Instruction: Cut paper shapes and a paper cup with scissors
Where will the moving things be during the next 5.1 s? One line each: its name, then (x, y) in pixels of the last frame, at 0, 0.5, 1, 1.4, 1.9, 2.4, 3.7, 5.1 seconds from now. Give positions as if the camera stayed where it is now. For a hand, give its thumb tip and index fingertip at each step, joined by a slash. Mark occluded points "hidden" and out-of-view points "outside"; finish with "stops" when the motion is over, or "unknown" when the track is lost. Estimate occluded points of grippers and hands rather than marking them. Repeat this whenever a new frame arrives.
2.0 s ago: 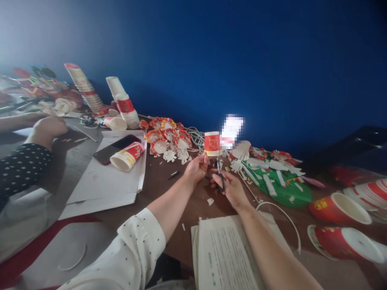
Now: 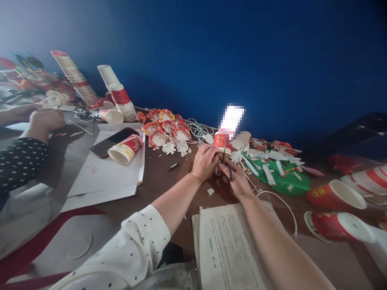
red and yellow paper cup: (222, 142) (219, 142) (219, 142) (219, 142) (221, 145) (223, 148) (217, 152) (218, 144)
black-handled scissors: (224, 164) (223, 165) (222, 165) (222, 163) (226, 164) (227, 165) (224, 170) (231, 160)
left hand: (215, 154)/(221, 154) (214, 153)/(219, 153) (214, 153)/(218, 153) (215, 153)/(219, 154) (217, 157)/(222, 157) (218, 160)/(224, 159) (203, 137)/(208, 138) (212, 142)/(210, 138)
right hand: (220, 164)/(217, 166) (219, 165)/(219, 172) (217, 164)/(218, 172) (216, 164)/(218, 172) (218, 163)/(220, 167) (220, 161)/(221, 165) (217, 173)/(220, 169) (225, 161)/(228, 160)

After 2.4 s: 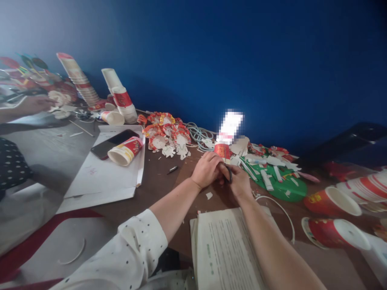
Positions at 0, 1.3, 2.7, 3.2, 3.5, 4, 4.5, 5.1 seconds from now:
red and yellow paper cup: (223, 152) (216, 156) (217, 148) (217, 148) (217, 147) (219, 149) (218, 148) (212, 148)
black-handled scissors: (226, 169) (223, 174) (229, 164) (233, 164) (233, 165) (234, 165) (234, 166) (228, 167)
left hand: (218, 164)/(223, 163) (203, 141)/(207, 142) (211, 146)/(209, 142) (210, 147)/(210, 141) (210, 146)/(209, 140) (213, 149)/(210, 140) (213, 149)/(209, 139) (207, 141)/(207, 142)
right hand: (219, 165)/(220, 169) (216, 177)/(219, 173) (224, 165)/(227, 164) (227, 163)/(227, 163) (227, 163)/(226, 164) (227, 164)/(227, 164) (227, 163)/(226, 166) (221, 167)/(221, 166)

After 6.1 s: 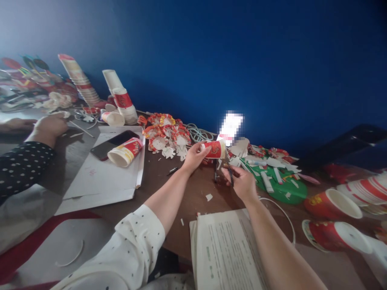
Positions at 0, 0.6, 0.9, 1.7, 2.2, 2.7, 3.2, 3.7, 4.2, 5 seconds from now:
left hand: (211, 147)/(208, 142) (210, 146)/(203, 139) (206, 143)/(204, 144) (204, 143)/(203, 144) (207, 147)/(206, 147) (206, 146)/(204, 144) (209, 147)/(204, 146) (208, 147)/(204, 143) (208, 146)/(203, 146) (206, 143)/(202, 143)
right hand: (222, 168)/(222, 167) (223, 168)/(222, 167) (218, 171)/(218, 169) (219, 171)/(218, 168) (218, 171)/(218, 168) (219, 171)/(219, 173) (217, 171)/(217, 170) (219, 171)/(217, 172) (217, 171)/(215, 171) (218, 171)/(218, 177)

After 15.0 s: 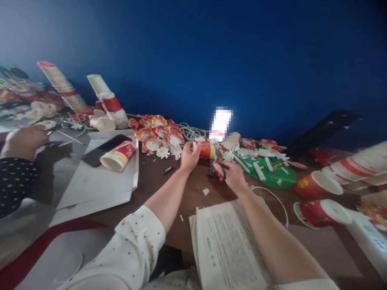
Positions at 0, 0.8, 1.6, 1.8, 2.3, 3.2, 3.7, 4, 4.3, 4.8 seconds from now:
red and yellow paper cup: (205, 150) (206, 148) (216, 151) (218, 152) (217, 153) (216, 149) (229, 145) (213, 146) (209, 144) (218, 151)
black-handled scissors: (219, 164) (220, 161) (239, 151) (240, 152) (241, 153) (235, 161) (244, 158) (232, 159) (230, 156) (237, 156)
left hand: (199, 143)/(196, 144) (201, 143)/(197, 141) (212, 151)/(208, 142) (214, 153)/(210, 143) (213, 151)/(214, 142) (214, 152)/(215, 143) (220, 164)/(210, 141) (209, 156)/(207, 142) (202, 152)/(206, 154) (209, 157)/(211, 159)
right hand: (212, 163)/(212, 167) (216, 161)/(218, 169) (226, 156)/(232, 148) (228, 155)/(233, 149) (229, 154)/(233, 151) (225, 157)/(227, 152) (238, 154)/(240, 156) (222, 157)/(223, 151) (218, 160)/(225, 153) (226, 159)/(230, 153)

